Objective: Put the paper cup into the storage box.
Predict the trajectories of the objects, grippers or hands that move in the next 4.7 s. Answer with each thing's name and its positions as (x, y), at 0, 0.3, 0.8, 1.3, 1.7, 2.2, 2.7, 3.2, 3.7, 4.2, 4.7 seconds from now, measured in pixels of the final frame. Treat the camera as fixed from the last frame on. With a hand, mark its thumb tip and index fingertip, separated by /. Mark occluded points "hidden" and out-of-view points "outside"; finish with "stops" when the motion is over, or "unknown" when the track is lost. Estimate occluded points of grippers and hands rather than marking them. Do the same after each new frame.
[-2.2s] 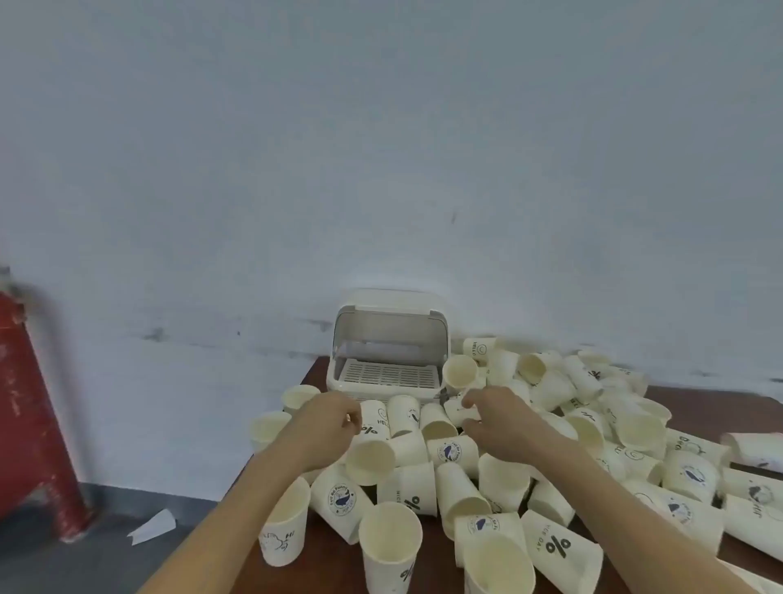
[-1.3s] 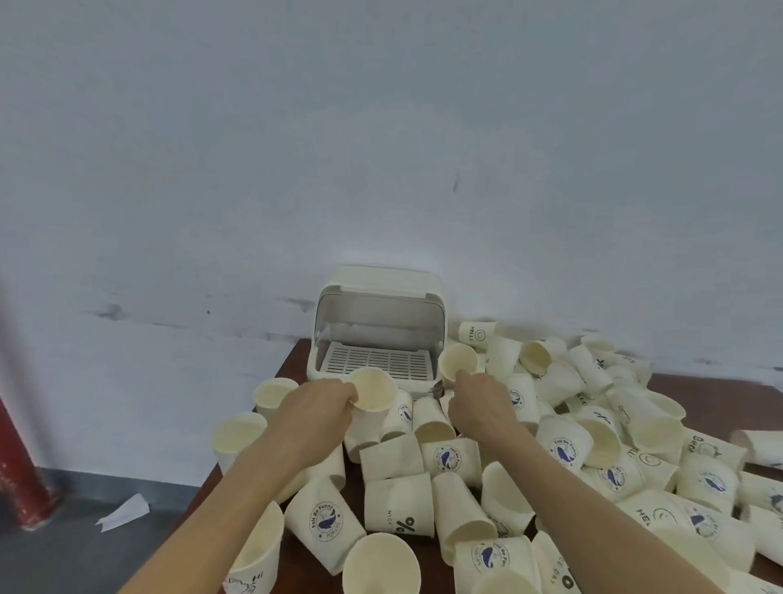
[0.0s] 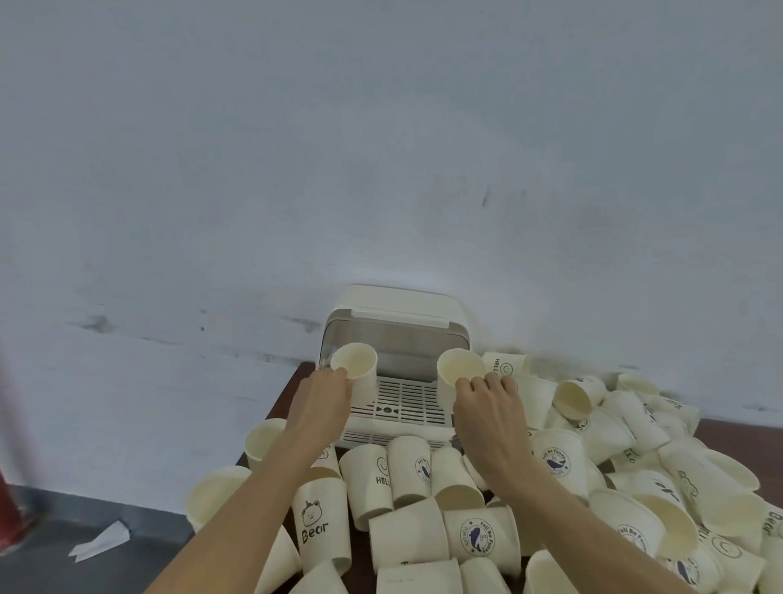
white paper cup with percent sign: (356, 371) (351, 393) (348, 395) (349, 396) (348, 396) (340, 392) stops
white paper cup: (459, 374) (438, 381) (402, 393) (392, 399) (389, 401) (399, 407) stops
paper cup with blue whale logo: (548, 576) (548, 576) (548, 576) (548, 576) (548, 576) (548, 576) (548, 576) (548, 576) (548, 576) (557, 593) (562, 581)
paper cup with blue whale logo: (626, 527) (626, 527) (626, 527) (626, 527) (626, 527) (626, 527) (626, 527) (626, 527) (626, 527) (622, 550) (625, 547)
left hand: (344, 375)/(342, 386) (336, 399)/(339, 395) (336, 405)/(339, 399) (344, 406)/(338, 395) (342, 407)/(338, 397) (367, 405)/(354, 368) (462, 443)/(461, 399) (532, 494)/(537, 448) (570, 542)/(579, 497) outside/(552, 588) (571, 577)/(557, 576)
right hand: (481, 427)/(471, 419) (459, 425)/(448, 421) (416, 419)/(406, 419) (409, 419)/(399, 414) (404, 419)/(395, 411) (414, 414)/(404, 390) (516, 463)/(500, 432) (636, 523)/(617, 478) (686, 538)/(667, 495) (652, 531)/(645, 510) (644, 525)/(659, 539)

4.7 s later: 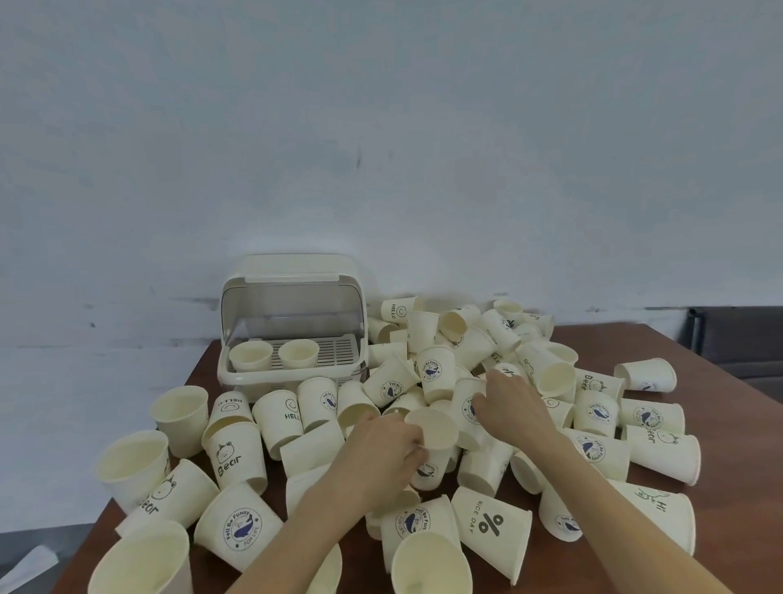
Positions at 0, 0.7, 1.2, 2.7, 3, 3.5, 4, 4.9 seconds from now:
paper cup with blue whale logo: (431, 447) (353, 376) (269, 363) (248, 351) stops
paper cup with blue whale logo: (469, 410) (414, 373) (326, 338) (297, 351) stops
left hand: (425, 435)/(421, 441) (353, 378)/(349, 388) (266, 358)/(266, 375) (243, 352)/(246, 359) (247, 360)/(248, 359) (259, 364)/(254, 355) (309, 369)/(310, 350) (426, 375)/(430, 353)
right hand: (482, 393)/(491, 400) (425, 354)/(419, 363) (333, 329)/(329, 338) (306, 353)/(303, 358) (300, 351)/(300, 357) (306, 363)/(308, 341) (342, 368)/(335, 345) (450, 377)/(441, 354)

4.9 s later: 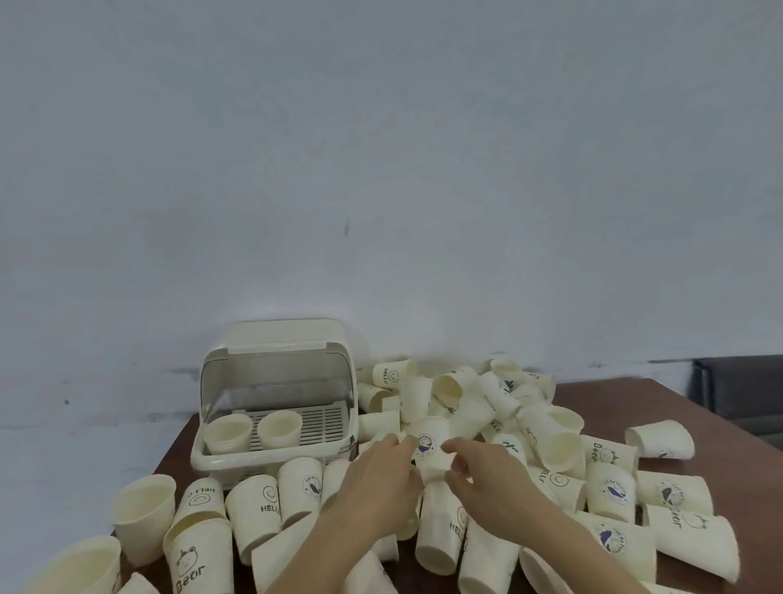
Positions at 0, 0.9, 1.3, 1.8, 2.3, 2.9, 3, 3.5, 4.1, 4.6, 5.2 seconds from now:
paper cup with blue whale logo: (428, 446) (442, 453) (436, 428) (382, 377) (336, 384) (263, 399) (240, 394) (210, 394) (219, 407) (229, 425) (229, 430)
white paper cup: (415, 398) (415, 398) (415, 398) (417, 396) (418, 394) (358, 394) (336, 389) (280, 396) (279, 423) stops
left hand: (417, 456)/(422, 428) (446, 430)/(434, 422) (433, 404)/(429, 413) (383, 364)/(379, 376) (339, 372)/(332, 385) (266, 391)/(264, 407) (243, 391)/(242, 410) (208, 397)/(212, 415) (214, 408)/(214, 423) (224, 436)/(231, 442) (248, 442)/(256, 425)
right hand: (444, 458)/(434, 430) (506, 441)/(489, 425) (477, 413)/(466, 397) (436, 385)/(429, 377) (433, 387)/(428, 390) (364, 380)/(366, 394) (343, 382)/(344, 396) (282, 394)/(284, 403) (290, 440)/(283, 431) (290, 446)/(286, 433) (291, 452)/(288, 422)

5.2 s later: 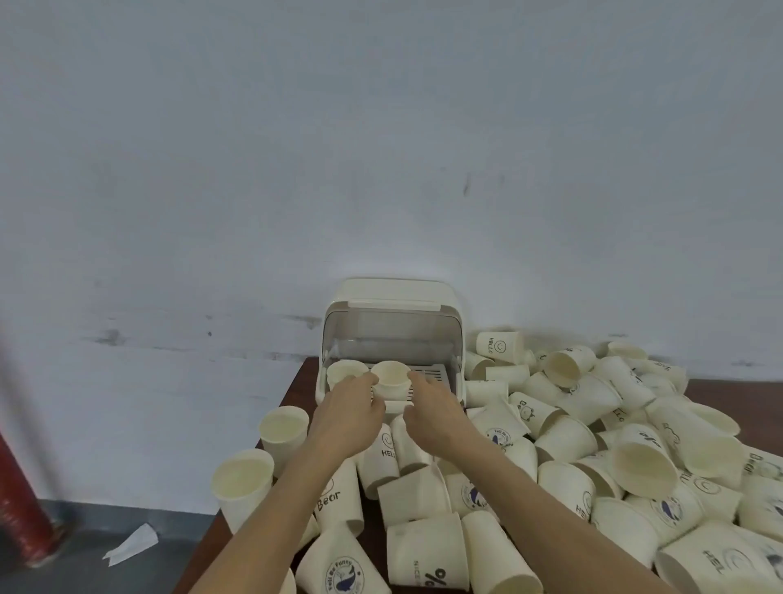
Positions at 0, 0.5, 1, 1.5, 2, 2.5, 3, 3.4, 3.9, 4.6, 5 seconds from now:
dented paper cup with whale logo: (499, 425) (499, 425) (499, 425) (499, 425) (517, 418) (566, 407) (553, 413) (528, 413) (513, 414) (471, 399) (405, 378)
paper cup with black print: (642, 459) (642, 459) (642, 459) (642, 459) (642, 459) (644, 448) (654, 457) (648, 450) (643, 449) (599, 406) (500, 358)
left hand: (376, 392)/(379, 378) (454, 432)/(462, 414) (494, 449)/(503, 430) (521, 427)/(528, 406) (511, 430)/(515, 424) (555, 412)/(553, 419) (542, 409)/(537, 421) (523, 413)/(520, 424) (505, 413)/(504, 425) (467, 397)/(465, 407) (402, 379)/(401, 387)
right hand: (413, 408)/(407, 379) (466, 439)/(455, 404) (541, 469)/(526, 433) (592, 484)/(576, 447) (631, 492)/(613, 454) (613, 468)/(611, 481) (627, 449)/(620, 449) (594, 434)/(586, 439) (573, 426)/(561, 423) (545, 422)/(560, 407) (477, 390)/(476, 373)

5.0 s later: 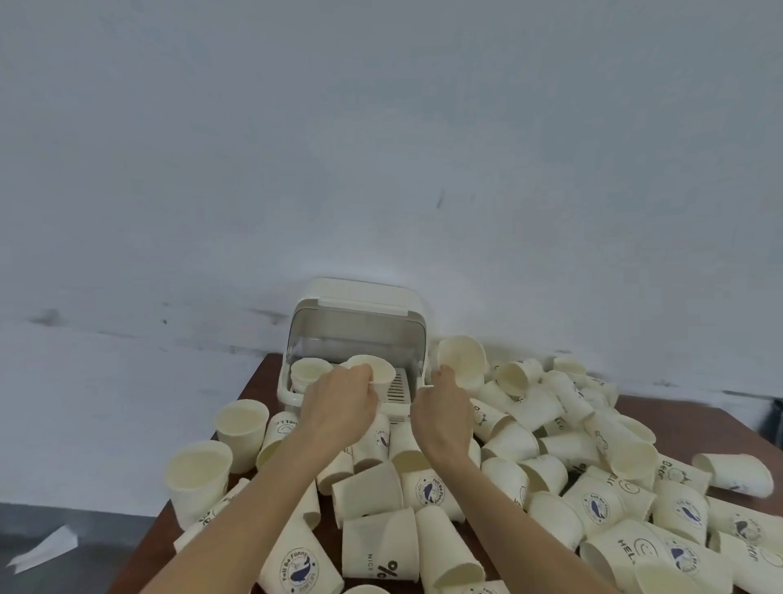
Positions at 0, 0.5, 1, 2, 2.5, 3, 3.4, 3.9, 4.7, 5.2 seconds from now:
dented paper cup with whale logo: (371, 376) (305, 345) (311, 334) (312, 366) stops
paper cup with black print: (460, 363) (367, 350) (353, 375) stops
left hand: (368, 377)/(366, 384) (305, 353)/(300, 363) (311, 344)/(306, 353) (313, 372)/(313, 376) (352, 376)/(354, 353) (414, 421)/(416, 394) (399, 454)/(414, 438) (394, 477)/(410, 461) (481, 461)/(490, 447) (503, 460)/(507, 444)
right hand: (436, 391)/(437, 376) (372, 365)/(370, 373) (370, 386)/(366, 383) (355, 406)/(362, 383) (377, 412)/(374, 378) (435, 442)/(425, 410) (459, 492)/(447, 452) (465, 511)/(452, 473) (555, 485)/(562, 490) (549, 503)/(563, 509)

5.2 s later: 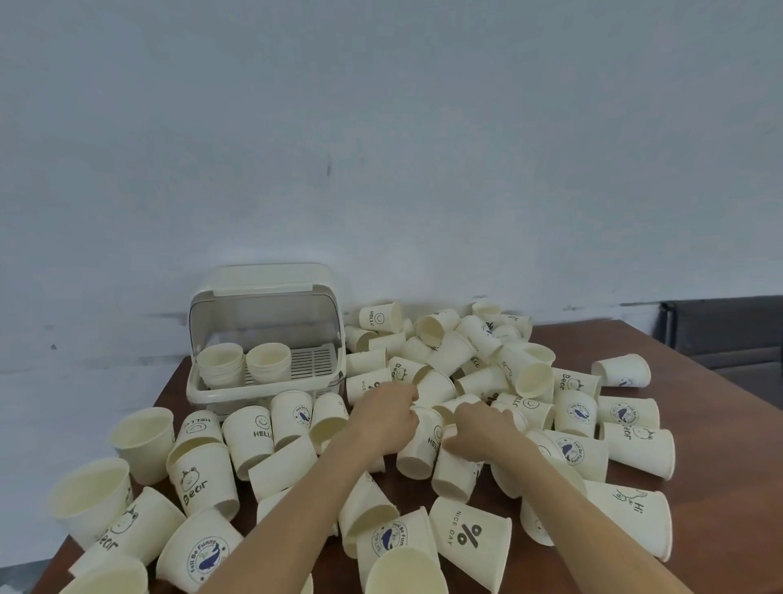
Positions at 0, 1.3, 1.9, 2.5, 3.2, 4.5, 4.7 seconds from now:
paper cup with HELLO smiley: (420, 443) (371, 388) (245, 359) (200, 328) (209, 356) stops
white paper cup: (456, 468) (406, 381) (282, 380) (267, 367) (252, 317) (257, 357) (257, 357)
left hand: (410, 406)/(416, 391) (379, 351)/(368, 357) (241, 342)/(232, 359) (202, 333)/(202, 347) (202, 373)/(211, 360) (269, 385)/(274, 360) (291, 389)/(296, 365)
right hand: (456, 434)/(465, 437) (424, 364)/(430, 378) (305, 364)/(311, 377) (287, 357)/(293, 367) (271, 317)/(277, 330) (311, 396)/(309, 383) (347, 404)/(340, 393)

